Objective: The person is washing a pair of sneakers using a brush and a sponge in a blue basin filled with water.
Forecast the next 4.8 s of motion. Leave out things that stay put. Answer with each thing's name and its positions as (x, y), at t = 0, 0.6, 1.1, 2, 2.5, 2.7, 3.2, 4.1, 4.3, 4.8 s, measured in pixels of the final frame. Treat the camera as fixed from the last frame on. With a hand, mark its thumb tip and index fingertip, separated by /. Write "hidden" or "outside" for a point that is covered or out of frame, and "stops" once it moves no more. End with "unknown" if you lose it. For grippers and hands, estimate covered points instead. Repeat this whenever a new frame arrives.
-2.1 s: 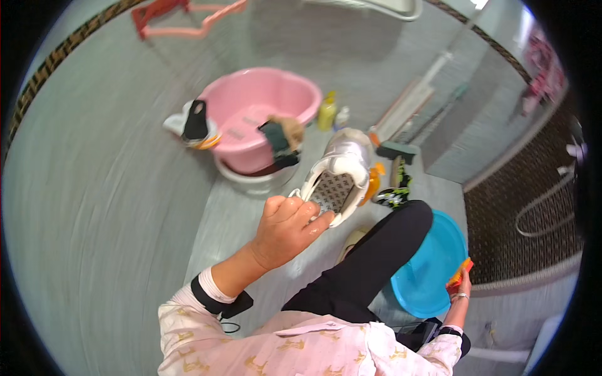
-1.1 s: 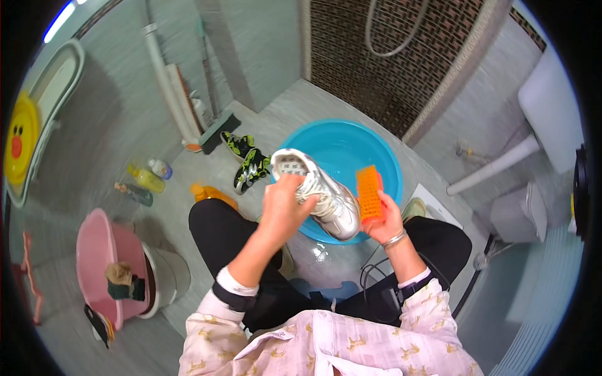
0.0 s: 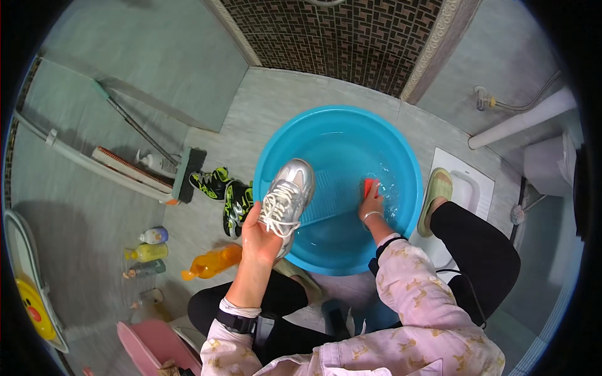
silver and white sneaker: (287, 199) (293, 214) (282, 219) (283, 201) (266, 220) (285, 203) (269, 195) (283, 180) (285, 187) (288, 175)
orange scrub brush: (371, 189) (297, 183) (303, 182) (372, 184) (262, 192) (343, 181) (343, 185) (350, 171) (300, 128) (321, 122)
left hand: (257, 202)/(277, 192) (285, 203)/(294, 196) (291, 213)/(292, 203) (297, 221)/(298, 215) (304, 221)/(305, 218) (301, 219)/(303, 213) (282, 210)/(283, 201) (256, 189)/(270, 182) (266, 190)/(275, 180) (271, 180)/(281, 165)
right hand: (363, 202)/(377, 180) (302, 203)/(300, 179) (302, 199)/(302, 180) (367, 191)/(380, 179) (266, 212)/(259, 175) (337, 197)/(337, 169) (337, 198)/(339, 172) (346, 182)/(359, 160) (298, 151)/(315, 114) (315, 144)/(338, 105)

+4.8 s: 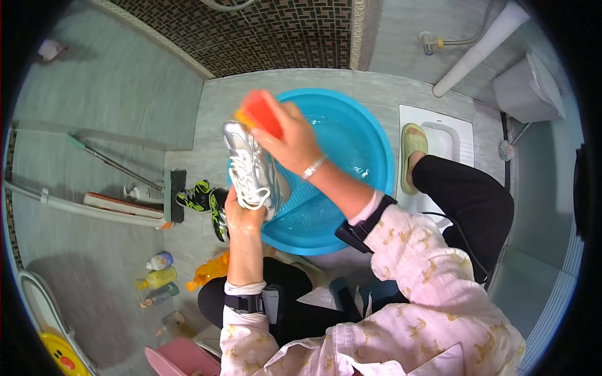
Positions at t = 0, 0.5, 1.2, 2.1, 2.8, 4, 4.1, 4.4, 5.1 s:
silver and white sneaker: (252, 171) (235, 180) (220, 172) (217, 188) (225, 223) (278, 220) (278, 220) (281, 212) (276, 216)
orange scrub brush: (261, 115) (343, 163) (239, 146) (338, 167) (219, 185) (289, 201) (288, 199) (275, 159) (334, 157)
left hand: (238, 180)/(243, 163) (225, 190)/(231, 173) (230, 175)/(238, 158) (208, 197)/(221, 184) (226, 197)/(241, 184) (282, 215)/(281, 209) stops
right hand: (261, 136)/(272, 94) (339, 173)/(351, 153) (236, 168)/(248, 121) (333, 175)/(346, 156) (238, 197)/(219, 162) (291, 206)/(283, 182) (288, 206)/(281, 182) (273, 169)/(273, 154) (331, 170)/(337, 148)

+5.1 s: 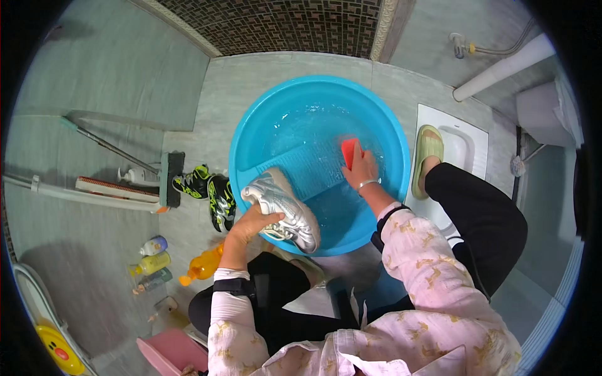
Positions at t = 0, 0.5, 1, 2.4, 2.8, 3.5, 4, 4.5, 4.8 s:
silver and white sneaker: (282, 211) (288, 219) (283, 207) (239, 190) (240, 192) (253, 189) (245, 175) (237, 174) (229, 180)
orange scrub brush: (349, 152) (271, 181) (306, 177) (303, 177) (358, 167) (288, 172) (352, 163) (311, 184) (253, 158)
left hand: (286, 213)/(284, 204) (284, 212)/(286, 201) (269, 183)/(273, 189) (247, 206)/(245, 192) (184, 188)/(205, 172) (203, 179)/(222, 167) (191, 176)/(207, 163) stops
right hand: (344, 165)/(352, 143) (275, 195)/(272, 170) (307, 179)/(312, 161) (303, 183)/(305, 166) (353, 173)/(366, 163) (293, 183)/(296, 161) (341, 164)/(349, 153) (313, 195)/(312, 169) (254, 177)/(255, 135)

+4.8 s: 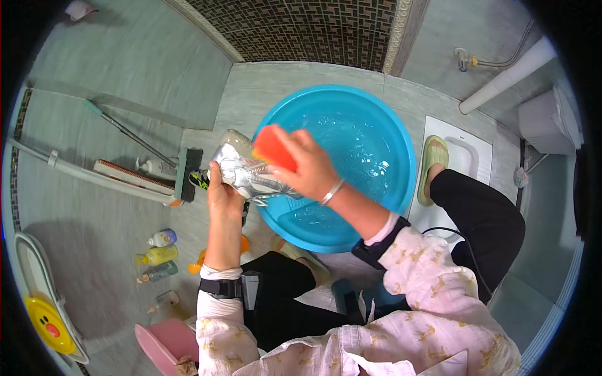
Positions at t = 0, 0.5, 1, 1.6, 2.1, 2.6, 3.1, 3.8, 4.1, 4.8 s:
silver and white sneaker: (246, 173) (257, 165) (292, 168) (310, 164) (306, 165) (309, 164) (309, 164) (309, 166) (309, 165) (302, 163)
orange scrub brush: (274, 150) (353, 170) (348, 170) (364, 171) (362, 171) (362, 171) (362, 170) (360, 172) (360, 171) (368, 142)
left hand: (211, 161)/(226, 152) (207, 154)/(221, 146) (236, 135)/(256, 132) (267, 125)/(293, 124) (262, 124)/(291, 122) (267, 123)/(294, 123) (268, 122)/(294, 124) (269, 126)/(297, 123) (269, 125)/(297, 125) (258, 128)/(284, 125)
right hand: (273, 168)/(277, 129) (349, 175)/(356, 155) (332, 167)/(329, 143) (347, 166)/(342, 144) (346, 167)/(340, 139) (343, 167)/(342, 138) (344, 168)/(341, 137) (342, 168)/(340, 138) (342, 168)/(340, 138) (356, 140)/(357, 106)

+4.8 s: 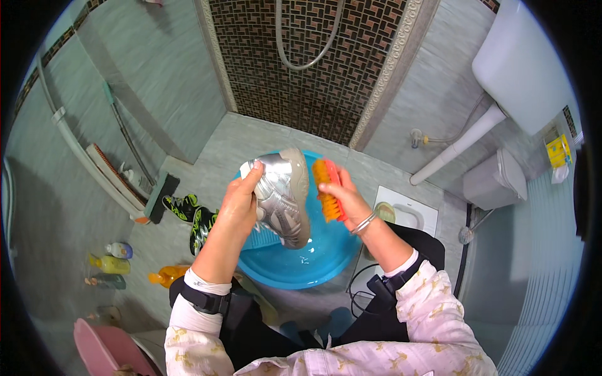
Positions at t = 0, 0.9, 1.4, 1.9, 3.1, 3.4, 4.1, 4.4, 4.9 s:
silver and white sneaker: (280, 196) (285, 200) (288, 202) (289, 203) (253, 215) (254, 217) (254, 214) (253, 204) (254, 203)
orange scrub brush: (328, 190) (327, 193) (327, 193) (326, 194) (327, 215) (281, 196) (258, 173) (310, 208) (319, 208)
right hand: (321, 186)/(324, 164) (318, 188)/(319, 163) (319, 189)/(318, 165) (319, 189)/(318, 164) (322, 228)/(333, 208) (282, 208)/(281, 184) (256, 181)/(260, 161) (305, 215)/(311, 200) (316, 216)/(324, 197)

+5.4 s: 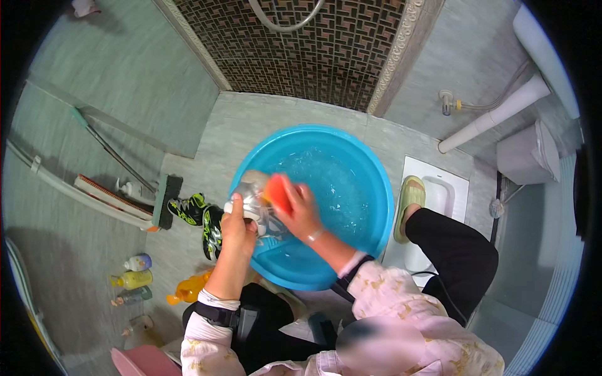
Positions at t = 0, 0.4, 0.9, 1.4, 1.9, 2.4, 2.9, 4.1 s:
silver and white sneaker: (258, 207) (263, 217) (258, 206) (270, 212) (257, 198) (248, 235) (244, 235) (220, 238)
orange scrub brush: (277, 194) (251, 171) (348, 193) (270, 175) (344, 191) (321, 212) (286, 213) (256, 222)
left hand: (236, 194)/(245, 197) (239, 195)/(249, 199) (222, 194)/(240, 195) (234, 189)/(257, 188) (229, 187)/(243, 189) (225, 219)/(227, 231) (215, 218)/(214, 227) (192, 228)/(206, 228)
right hand: (276, 205)/(284, 176) (251, 185)/(257, 151) (344, 202)/(359, 184) (271, 194)/(271, 159) (338, 200)/(349, 183) (318, 215)/(318, 199) (288, 221)/(289, 198) (256, 236)/(257, 206)

